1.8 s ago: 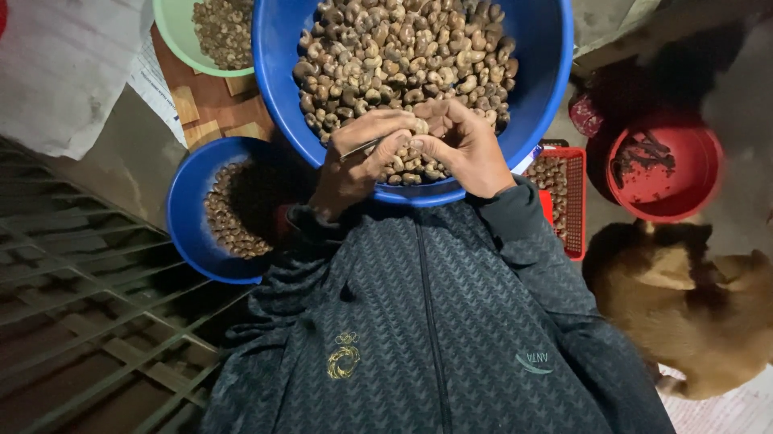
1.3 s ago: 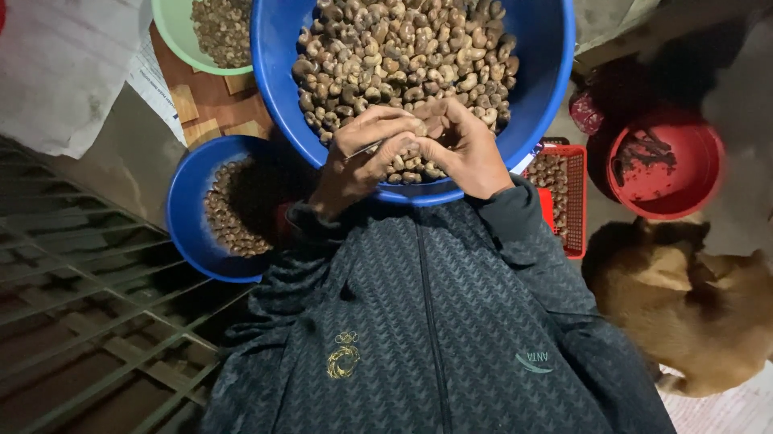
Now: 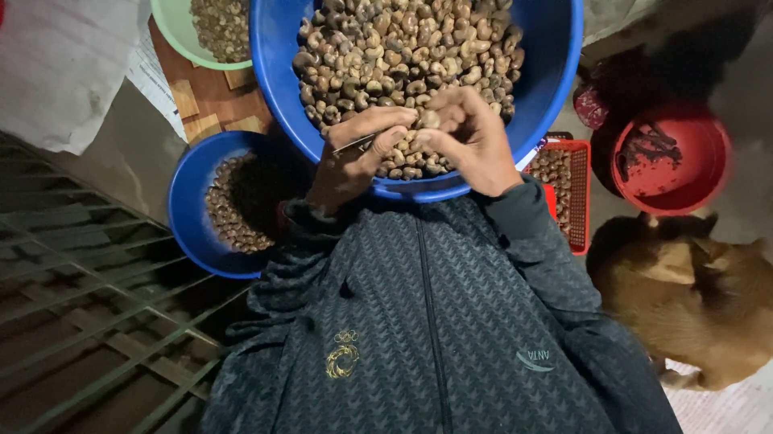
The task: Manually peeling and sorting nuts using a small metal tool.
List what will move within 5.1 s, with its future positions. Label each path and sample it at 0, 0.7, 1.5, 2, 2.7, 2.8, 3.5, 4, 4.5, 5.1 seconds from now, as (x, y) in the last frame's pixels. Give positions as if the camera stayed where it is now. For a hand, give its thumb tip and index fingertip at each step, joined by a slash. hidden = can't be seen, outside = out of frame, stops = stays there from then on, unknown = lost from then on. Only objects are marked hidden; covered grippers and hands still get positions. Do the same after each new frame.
small metal peeling knife: (361, 140) (364, 139) (354, 133) (340, 131) (349, 131) (346, 129) (348, 128) (351, 134) (352, 139) (355, 143)
cashew nut: hidden hidden hidden hidden (411, 81) (403, 96) (412, 93) (413, 99) (414, 106) (419, 107)
left hand: (406, 131)/(413, 118) (401, 134)/(409, 118) (388, 123)/(398, 107) (368, 110)/(376, 89) (388, 103)/(399, 79) (389, 108)/(401, 87) (393, 112)/(404, 95) (397, 116)/(408, 97) (393, 121)/(403, 102) (400, 125)/(410, 108)
right hand: (422, 133)/(434, 101) (582, 148)/(588, 147) (526, 34)/outside (419, 129)/(410, 108) (422, 92)/(420, 68) (409, 103)/(405, 75) (421, 106)/(421, 82) (425, 108)/(419, 88) (422, 119)/(419, 95) (425, 120)/(418, 88)

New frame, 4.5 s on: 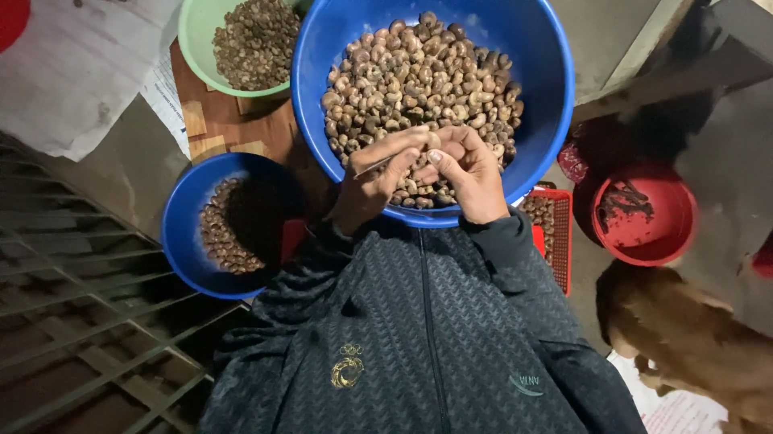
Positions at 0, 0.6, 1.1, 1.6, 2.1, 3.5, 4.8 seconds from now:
right hand: (436, 153)/(435, 133) (440, 154)/(434, 127) (442, 154)/(446, 136) (440, 154)/(444, 136) (449, 147)/(444, 134) (439, 156)/(439, 127) (610, 174)/(605, 177)

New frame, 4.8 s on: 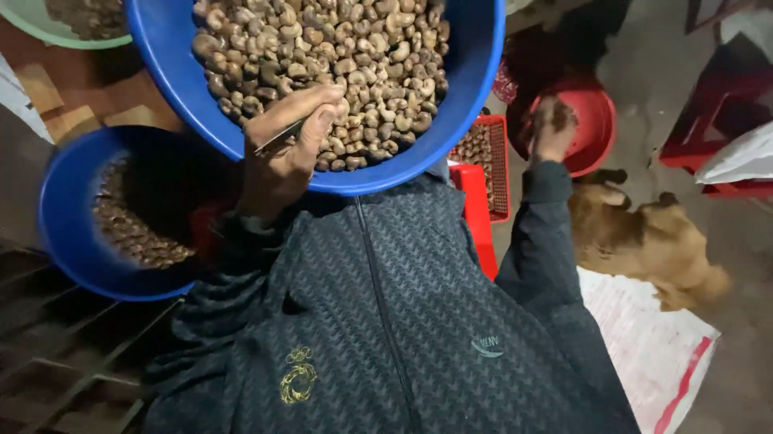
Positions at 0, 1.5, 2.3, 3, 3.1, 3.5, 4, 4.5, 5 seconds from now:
small metal peeling knife: (285, 133) (277, 65) (290, 118) (291, 134) (297, 136) (286, 126) (282, 125) (286, 131) (282, 132)
cashew nut: hidden hidden (342, 75) (345, 89) (353, 90) (352, 86) (346, 93) (350, 87) (351, 84)
left hand: (331, 116)/(338, 94) (310, 61)/(312, 48) (330, 100)/(340, 80) (335, 107)/(351, 84) (343, 112)/(356, 90) (323, 100)/(338, 79) (328, 101)/(335, 80) (332, 111)/(336, 92) (331, 114)/(344, 93)
right hand: (551, 99)/(546, 103) (354, 22)/outside (357, 84)/(344, 76) (363, 91)/(346, 81) (364, 92)/(348, 81) (367, 93)/(354, 78) (359, 97)/(350, 77) (370, 82)/(360, 64) (363, 95)/(359, 62)

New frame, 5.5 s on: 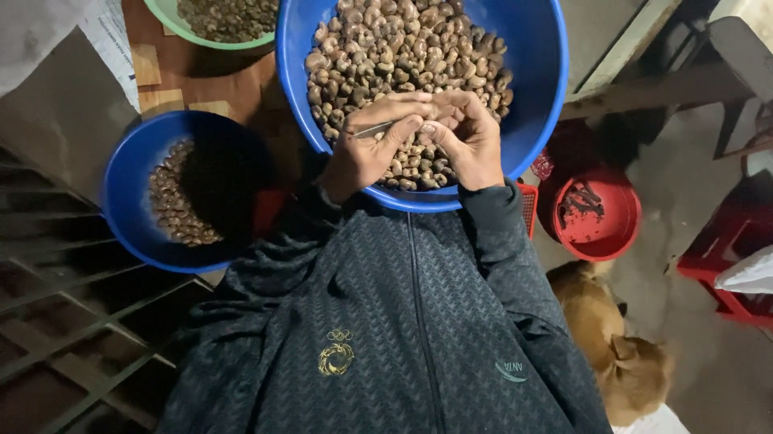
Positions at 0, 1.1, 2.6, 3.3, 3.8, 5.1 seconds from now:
cashew nut: hidden hidden (434, 111) (441, 123) (441, 127) (431, 130)
left hand: (420, 120)/(430, 111) (417, 111)/(427, 101) (420, 120)/(432, 110) (427, 134)/(438, 124) (432, 137)/(441, 129) (424, 128)/(436, 121)
right hand: (428, 124)/(436, 95) (580, 190)/(591, 189) (439, 119)/(442, 92) (445, 135)/(444, 110) (439, 138)/(447, 106) (427, 143)/(436, 111)

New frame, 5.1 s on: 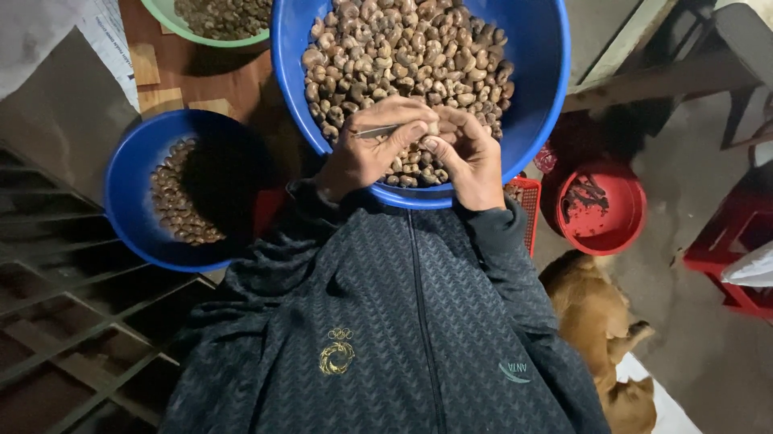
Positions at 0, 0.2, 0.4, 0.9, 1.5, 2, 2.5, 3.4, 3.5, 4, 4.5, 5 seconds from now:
small metal peeling knife: (383, 130) (383, 133) (384, 136) (385, 140) (385, 140) (385, 136) (384, 134) (358, 112) (357, 113) (360, 118) (380, 125) (385, 126)
cashew nut: (432, 128) (434, 130) (438, 131) (445, 125) (448, 124) (450, 130) hidden hidden hidden hidden hidden hidden
left hand: (427, 126)/(438, 118) (430, 130)/(441, 122) (434, 136)/(443, 125) (433, 140)/(446, 127) (434, 141)/(445, 127) (431, 135)/(440, 121) (429, 133)/(440, 118) (392, 95)/(406, 79) (390, 95)/(407, 83) (395, 105)/(407, 84) (420, 118)/(440, 110) (429, 122)/(438, 107)
right hand: (428, 140)/(437, 109) (434, 138)/(438, 107) (438, 135)/(434, 109) (447, 135)/(438, 108) (455, 139)/(443, 114) (459, 139)/(444, 120) (575, 162)/(565, 162) (447, 128)/(441, 114) (424, 133)/(423, 123) (414, 149)/(409, 131) (439, 123)/(445, 100) (433, 120)/(438, 92)

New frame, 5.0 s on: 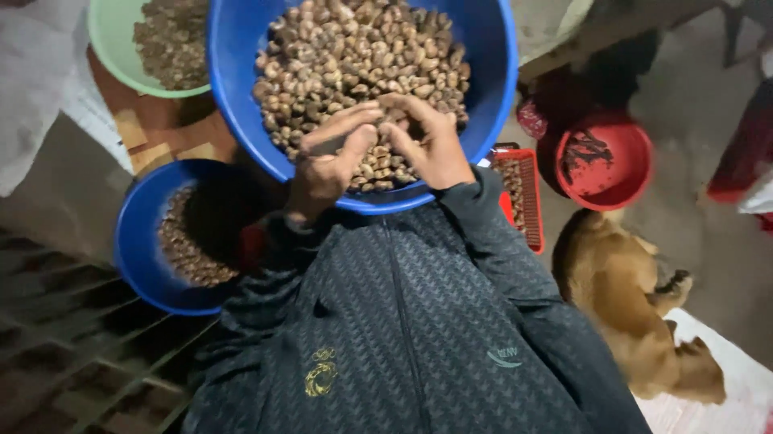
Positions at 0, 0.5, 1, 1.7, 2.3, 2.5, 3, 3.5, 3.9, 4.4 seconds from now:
small metal peeling knife: (331, 143) (323, 144) (313, 142) (321, 142) (320, 145) (320, 144) (321, 144) (328, 149) (314, 148) (318, 152)
cashew nut: (385, 119) (380, 119) (372, 122) (377, 115) (377, 117) (376, 117) (381, 120) (387, 121) (382, 122) (407, 124)
left hand: (373, 130)/(378, 114) (366, 126)/(375, 115) (351, 117)/(364, 108) (364, 121)/(370, 109) (361, 125)/(369, 112) (361, 124)/(368, 111) (360, 127)/(369, 112) (368, 134)/(374, 119) (352, 131)/(366, 116) (359, 131)/(369, 117)
right hand: (382, 125)/(380, 97) (382, 122)/(380, 91) (381, 125)/(378, 93) (383, 122)/(372, 101) (383, 124)/(370, 101) (386, 127)/(378, 100) (392, 125)/(371, 111) (402, 123)/(378, 116) (398, 127)/(377, 118) (416, 123)/(399, 113)

